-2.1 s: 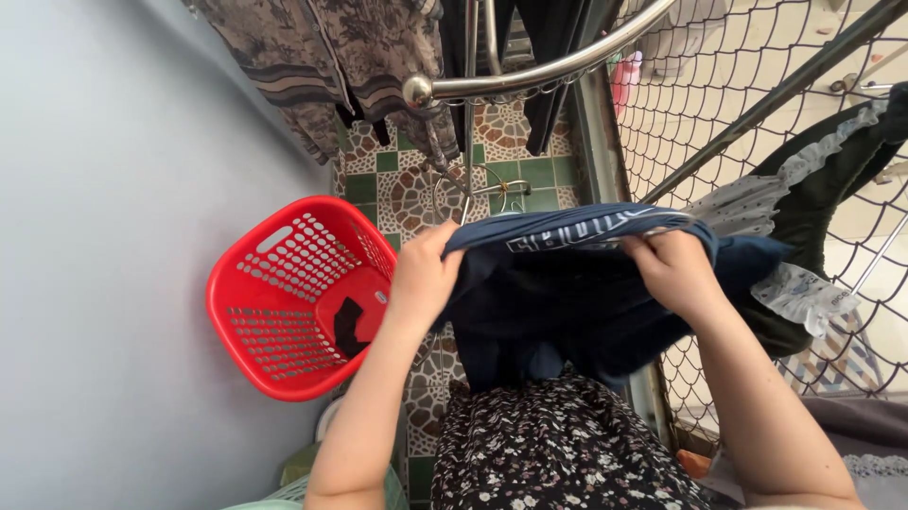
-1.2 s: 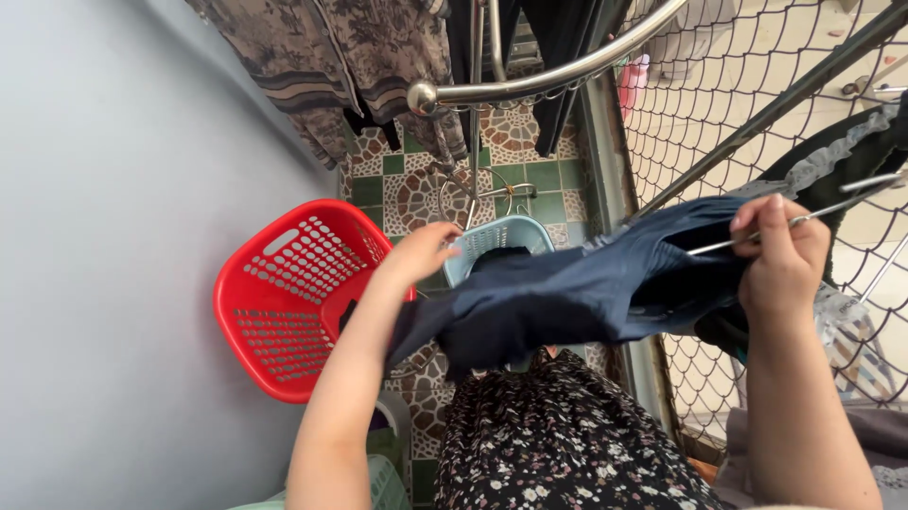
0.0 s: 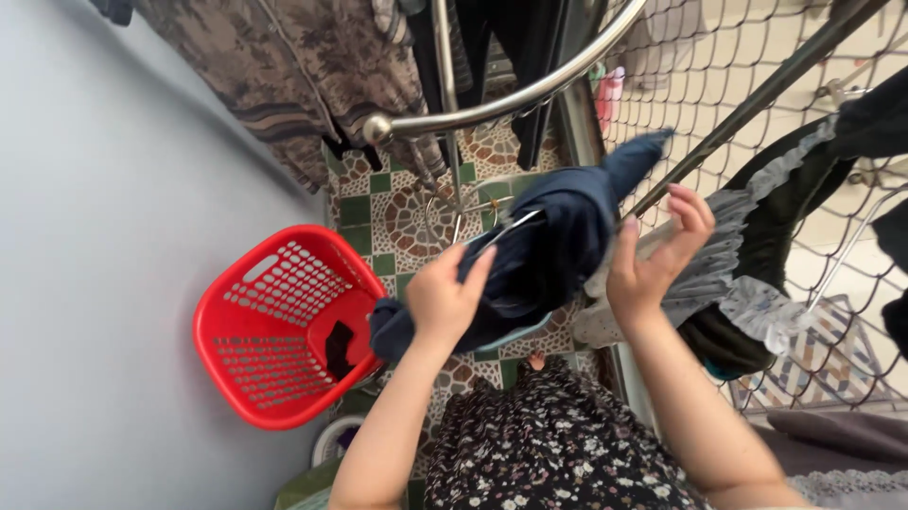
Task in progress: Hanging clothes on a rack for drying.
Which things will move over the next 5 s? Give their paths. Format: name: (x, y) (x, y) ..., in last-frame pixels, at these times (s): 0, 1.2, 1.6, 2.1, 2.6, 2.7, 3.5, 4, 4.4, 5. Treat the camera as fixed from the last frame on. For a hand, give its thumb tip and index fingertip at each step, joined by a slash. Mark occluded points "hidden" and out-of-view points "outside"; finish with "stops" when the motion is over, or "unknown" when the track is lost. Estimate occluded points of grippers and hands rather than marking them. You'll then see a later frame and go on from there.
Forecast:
navy blue T-shirt: (532, 255) (591, 261) (509, 256) (515, 291) (568, 290) (567, 289) (548, 274) (558, 281) (605, 253) (651, 112)
metal wire hanger: (504, 229) (404, 289) (338, 250) (532, 256) (526, 234) (542, 229) (681, 214) (737, 184) (702, 149) outside
left hand: (494, 255)/(478, 255) (383, 294)/(371, 291) (346, 271)/(342, 285) (493, 258)/(466, 258) (491, 246)/(469, 245) (499, 246)/(476, 245) (360, 223)/(368, 218) (394, 272)/(404, 257) (416, 185)/(419, 169) (486, 116)/(463, 120)
right hand: (606, 227)/(629, 211) (712, 177)/(694, 165) (707, 209)/(712, 202) (611, 266)/(585, 249) (702, 233)/(709, 226) (692, 237)/(687, 221) (633, 211)/(621, 225) (688, 178)/(665, 192) (665, 147)/(652, 159) (662, 17)/(649, 33)

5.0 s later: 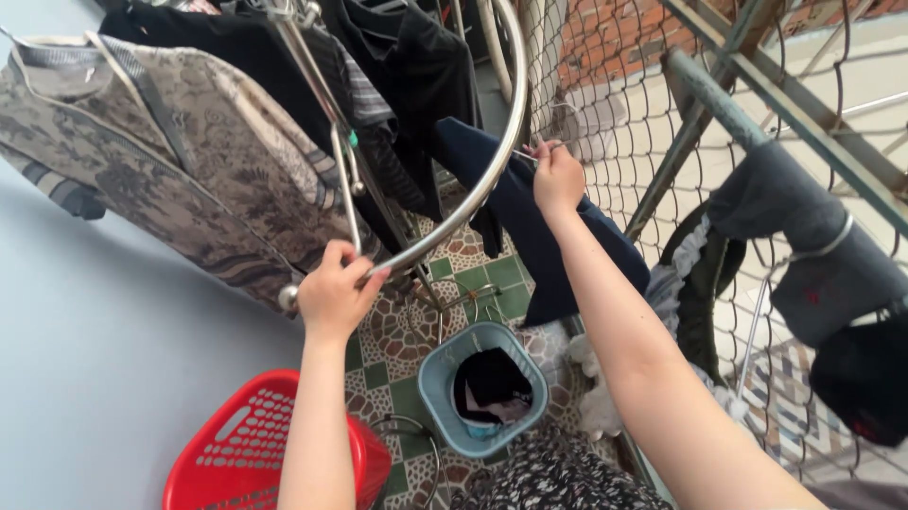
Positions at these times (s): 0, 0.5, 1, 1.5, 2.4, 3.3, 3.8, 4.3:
navy blue T-shirt: (546, 234) (522, 186) (506, 211) (496, 182) (464, 151) (498, 132) (479, 119) (479, 119)
metal wire hanger: (536, 153) (531, 107) (525, 88) (527, 80) (482, 47) (490, 41) stops
metal wire hanger: (759, 305) (759, 305) (759, 305) hidden hidden hidden hidden (726, 291)
left hand: (389, 270)/(369, 276) (388, 270)/(367, 277) (387, 272)/(366, 277) (402, 274)/(379, 281) (406, 271)/(375, 282) (404, 261)/(378, 267) (391, 259)/(378, 248) (411, 249)/(402, 241)
right hand: (543, 141)/(538, 152) (527, 119)/(525, 125) (528, 99)/(528, 112) (542, 76)/(541, 87) (504, 36)/(503, 53) (514, 89)/(527, 50) (587, 216)/(596, 202) (714, 320)/(728, 312)

